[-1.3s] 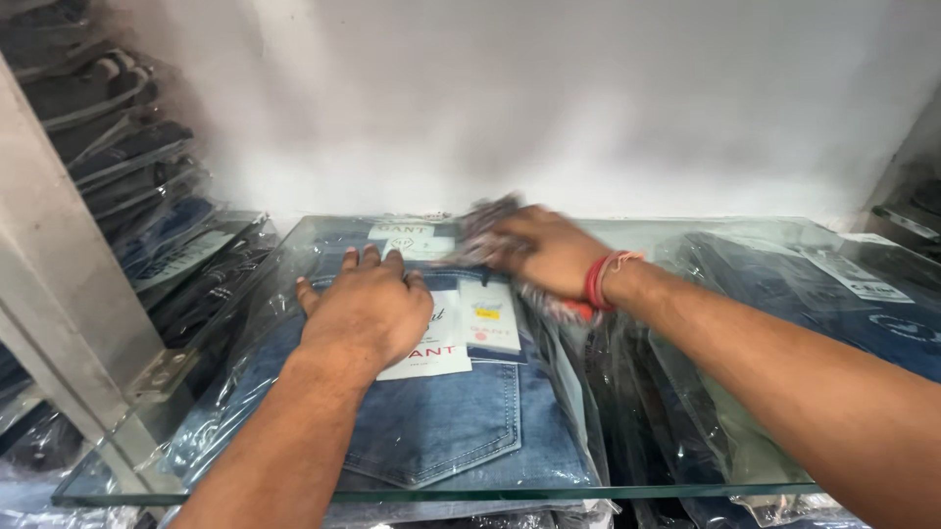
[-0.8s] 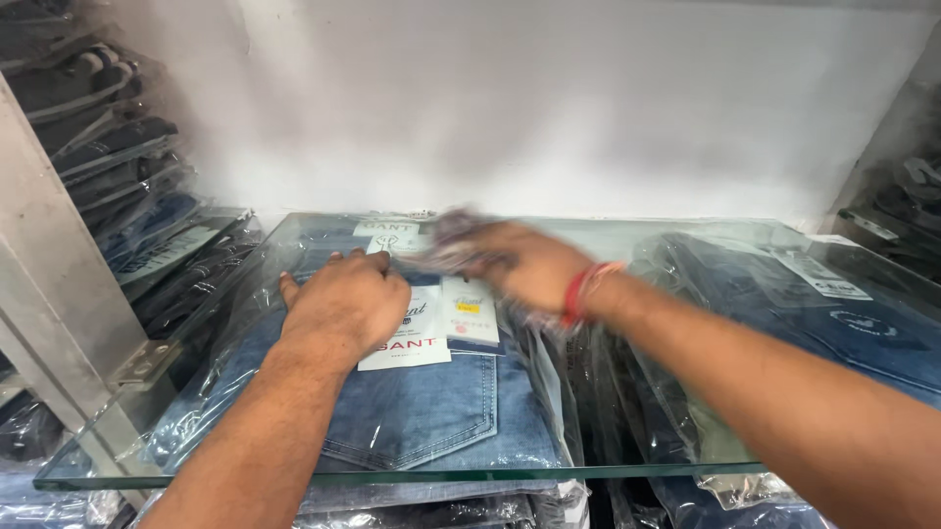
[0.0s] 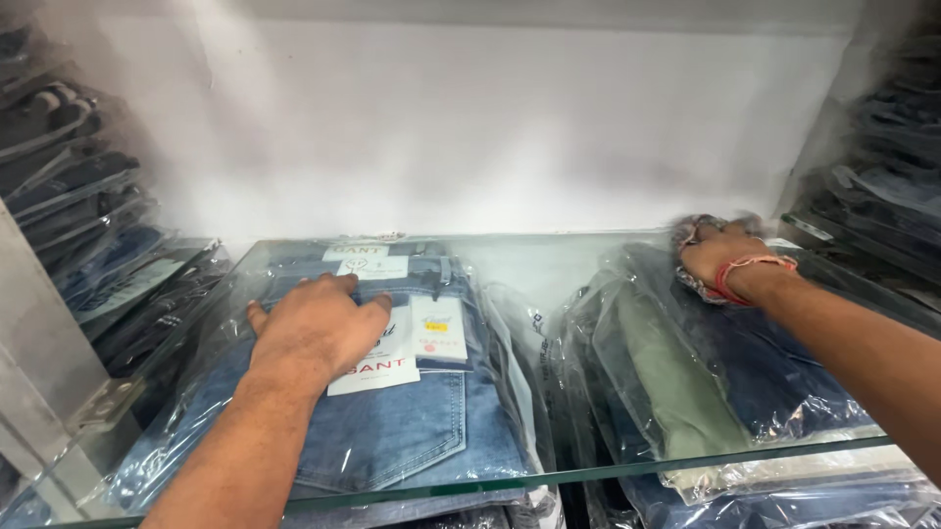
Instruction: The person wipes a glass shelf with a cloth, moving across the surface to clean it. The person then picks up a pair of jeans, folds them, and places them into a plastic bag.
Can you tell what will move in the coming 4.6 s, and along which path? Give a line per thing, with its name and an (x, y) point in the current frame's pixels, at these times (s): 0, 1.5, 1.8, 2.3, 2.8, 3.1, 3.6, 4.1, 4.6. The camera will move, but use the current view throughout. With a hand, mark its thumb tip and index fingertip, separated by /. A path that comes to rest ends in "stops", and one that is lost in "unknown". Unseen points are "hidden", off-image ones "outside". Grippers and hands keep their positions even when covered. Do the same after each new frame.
multicolored patterned cloth: (703, 247) (645, 237) (577, 251) (533, 267) (641, 266) (619, 265) (774, 252) (802, 262) (724, 236)
left hand: (373, 304)/(348, 286) (516, 283)/(477, 261) (513, 285)/(490, 260) (518, 284)/(499, 260) (532, 283)/(498, 264) (608, 294)/(549, 262) (652, 291)/(606, 269) (704, 305)/(660, 280) (696, 298)/(661, 276)
right hand: (679, 237)/(695, 223) (638, 285)/(628, 268) (604, 275)/(590, 262) (559, 310)/(541, 280) (659, 305)/(632, 279) (642, 295)/(618, 265) (733, 274)/(734, 258) (799, 273)/(812, 257) (716, 242)/(724, 227)

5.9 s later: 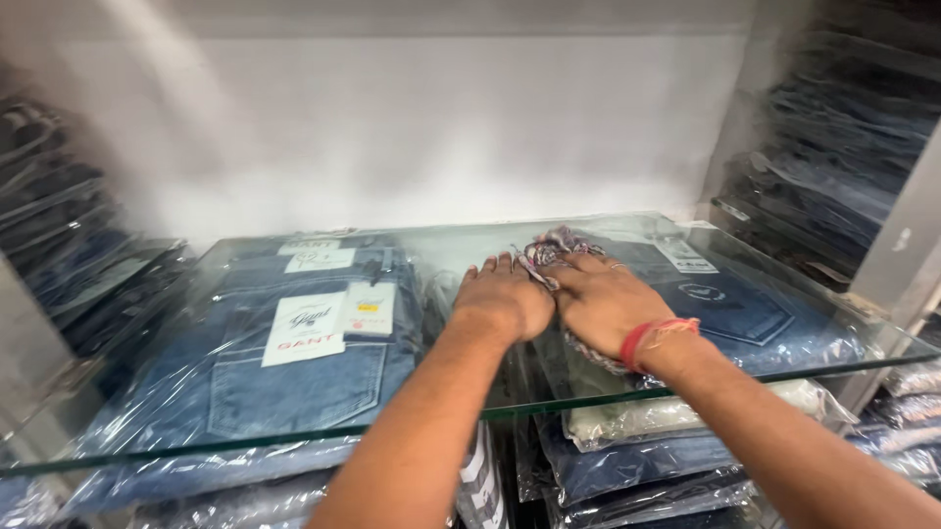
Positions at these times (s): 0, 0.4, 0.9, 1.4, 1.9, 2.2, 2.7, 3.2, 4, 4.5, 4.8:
multicolored patterned cloth: (556, 259) (679, 241) (395, 272) (469, 223) (214, 258) (187, 279) (266, 287) (384, 289) (464, 281) (601, 274) (755, 266)
left hand: (542, 287)/(522, 261) (437, 322)/(425, 289) (353, 321)/(350, 300) (259, 327)/(242, 303) (184, 281)/(186, 281) (162, 276)/(176, 276) (209, 290)/(218, 274) (289, 333)/(273, 302) (456, 315)/(420, 290) (457, 321)/(428, 293) (466, 323)/(431, 294)
right hand: (563, 296)/(550, 272) (662, 261)/(672, 241) (417, 300)/(408, 275) (434, 254)/(445, 247) (211, 293)/(224, 288) (176, 364)/(191, 326) (220, 345)/(238, 312) (375, 321)/(387, 292) (461, 313)/(462, 292) (597, 288)/(596, 262) (710, 281)/(722, 263)

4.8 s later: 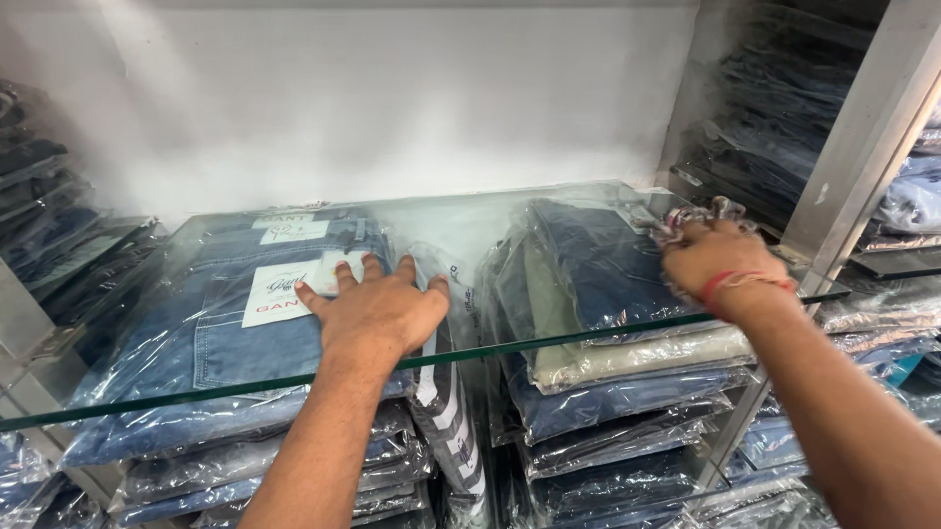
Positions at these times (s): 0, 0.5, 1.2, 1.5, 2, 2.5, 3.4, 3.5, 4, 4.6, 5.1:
multicolored patterned cloth: (700, 223) (649, 242) (574, 246) (442, 260) (149, 301) (134, 306) (303, 266) (313, 264) (355, 258) (355, 258) (298, 271)
left hand: (435, 283)/(403, 259) (524, 277)/(477, 252) (510, 278)/(476, 255) (396, 306)/(376, 278) (113, 352)/(98, 331) (111, 354)/(89, 328) (266, 308)/(258, 279) (266, 309)/(258, 280) (275, 309)/(258, 281) (267, 310)/(257, 285) (253, 323)/(234, 302)
right hand: (659, 238)/(673, 223) (645, 257)/(652, 245) (566, 282)/(567, 258) (428, 301)/(435, 276) (131, 347)/(135, 322) (131, 347)/(134, 324) (300, 302)/(308, 273) (307, 299)/(316, 270) (337, 292)/(356, 259) (351, 284)/(359, 268) (315, 294)/(298, 255)

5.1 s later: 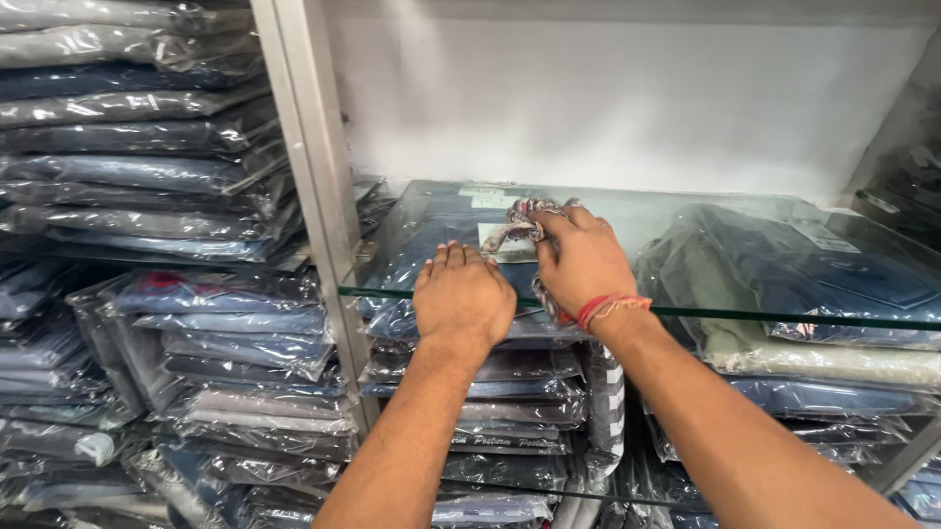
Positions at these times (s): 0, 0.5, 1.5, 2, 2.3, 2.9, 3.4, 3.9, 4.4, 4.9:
multicolored patterned cloth: (532, 226) (391, 234) outside hidden hidden hidden hidden hidden hidden hidden
left hand: (487, 262)/(465, 246) (370, 275)/(333, 236) outside unknown
right hand: (544, 246)/(533, 214) (385, 281)/(382, 237) outside unknown

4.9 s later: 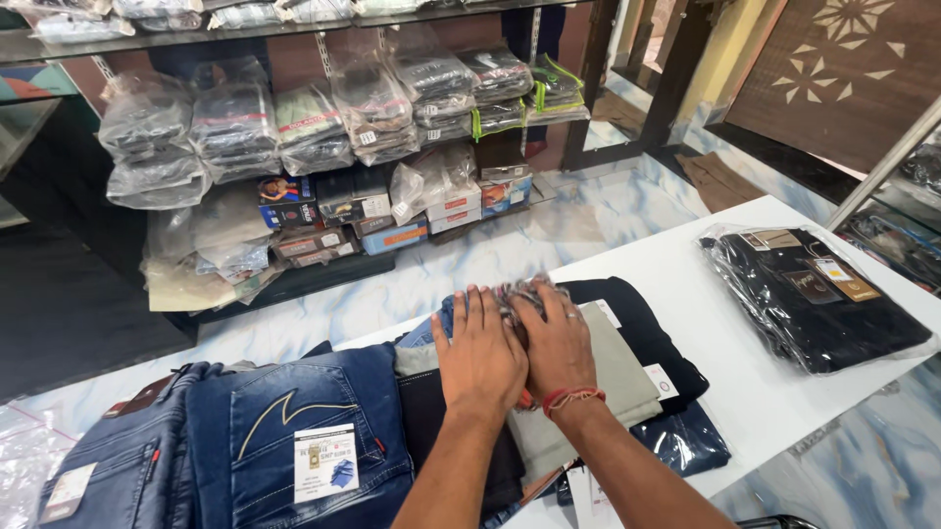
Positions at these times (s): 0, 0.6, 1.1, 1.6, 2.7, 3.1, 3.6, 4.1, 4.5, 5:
multicolored patterned cloth: (520, 300) (513, 362) stops
dark blue jeans with tan patch: (301, 444) (301, 444) (301, 444) (301, 444) (297, 474) (225, 443) (217, 473) (200, 474) (223, 465) (209, 474)
left hand: (505, 324)/(484, 289) (401, 377)/(378, 344) (296, 436)/(248, 401) (306, 439)/(210, 456) (290, 448)/(240, 454) (182, 425)/(137, 423) (199, 500)/outside (223, 511)/(184, 511) (222, 508)/(172, 516) (222, 524)/(224, 499)
right hand: (512, 325)/(514, 296) (405, 383)/(408, 360) (310, 442)/(316, 399) (314, 443)/(308, 401) (319, 447)/(360, 380) (299, 432)/(345, 407) (288, 464)/(349, 395) outside outside (202, 496)/(204, 489)

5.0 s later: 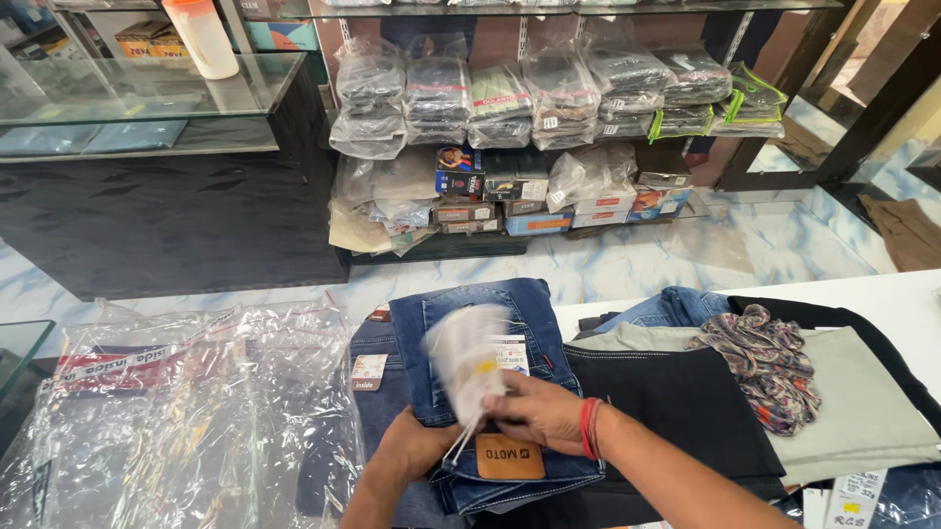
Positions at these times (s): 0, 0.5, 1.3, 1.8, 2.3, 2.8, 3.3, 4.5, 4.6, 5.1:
dark blue jeans with tan patch: (488, 385) (484, 386) (504, 387) (488, 376) (463, 345) (493, 353) (471, 368) (535, 372) (538, 372) (573, 375)
clear plastic bag: (250, 420) (250, 420) (250, 420) (250, 420) (250, 420) (250, 420) (250, 420) (303, 435) (302, 438) (331, 400)
left hand: (476, 430)/(459, 412) (466, 385)/(418, 414) (472, 398)/(416, 419) (469, 388)/(426, 371) (505, 426)/(457, 357) (470, 379)/(457, 352) (390, 398)/(360, 371) (497, 416)/(440, 378) (529, 424)/(444, 374) (424, 407)/(433, 376)
right hand: (485, 402)/(476, 397) (477, 380)/(485, 389) (542, 388)/(559, 377) (476, 376)/(518, 330) (464, 352)/(493, 334) (489, 366)/(507, 341) (451, 400)/(477, 326) (539, 409)/(542, 330) (543, 405)/(551, 326) (596, 432)/(577, 345)

